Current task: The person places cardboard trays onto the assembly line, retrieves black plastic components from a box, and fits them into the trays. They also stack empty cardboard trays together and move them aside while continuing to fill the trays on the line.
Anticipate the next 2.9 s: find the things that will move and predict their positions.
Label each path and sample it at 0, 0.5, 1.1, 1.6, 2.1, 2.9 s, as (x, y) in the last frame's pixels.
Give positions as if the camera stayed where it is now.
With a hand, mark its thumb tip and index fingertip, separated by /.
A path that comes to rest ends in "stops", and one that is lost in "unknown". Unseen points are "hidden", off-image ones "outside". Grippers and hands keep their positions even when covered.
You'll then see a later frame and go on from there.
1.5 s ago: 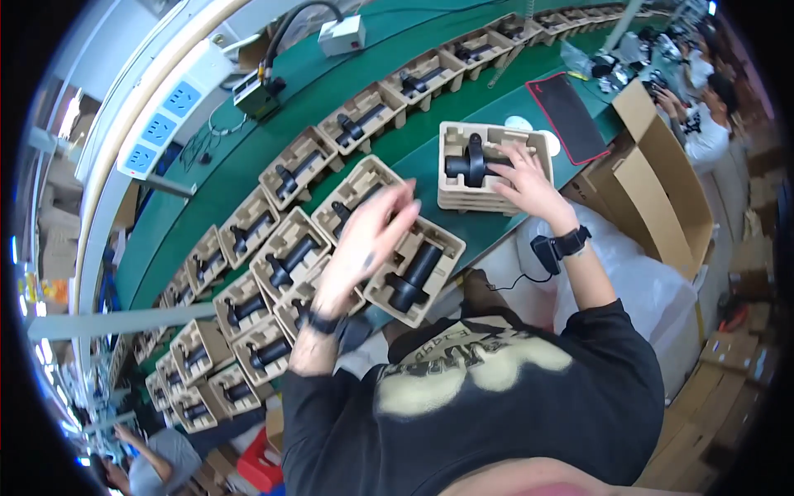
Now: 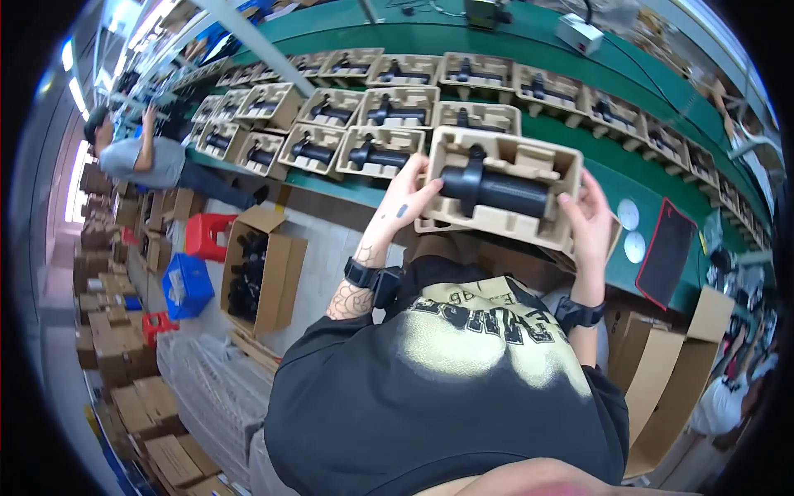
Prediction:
cardboard tray with black component: (502, 188) (327, 97) (321, 92) stops
empty cardboard tray: hidden (570, 216) (611, 237) (632, 219) (628, 152) (374, 136)
left hand: (442, 180)/(436, 170) (292, 114)/(289, 115) (297, 106)/(295, 94) (289, 181)/(289, 171) (317, 169)/(321, 158) (331, 151)/(329, 144)
right hand: (562, 198)/(574, 173) (594, 217)/(612, 205) (635, 268)/(641, 270) (648, 261)/(653, 267) (616, 221)/(629, 216) (603, 231)/(620, 227)

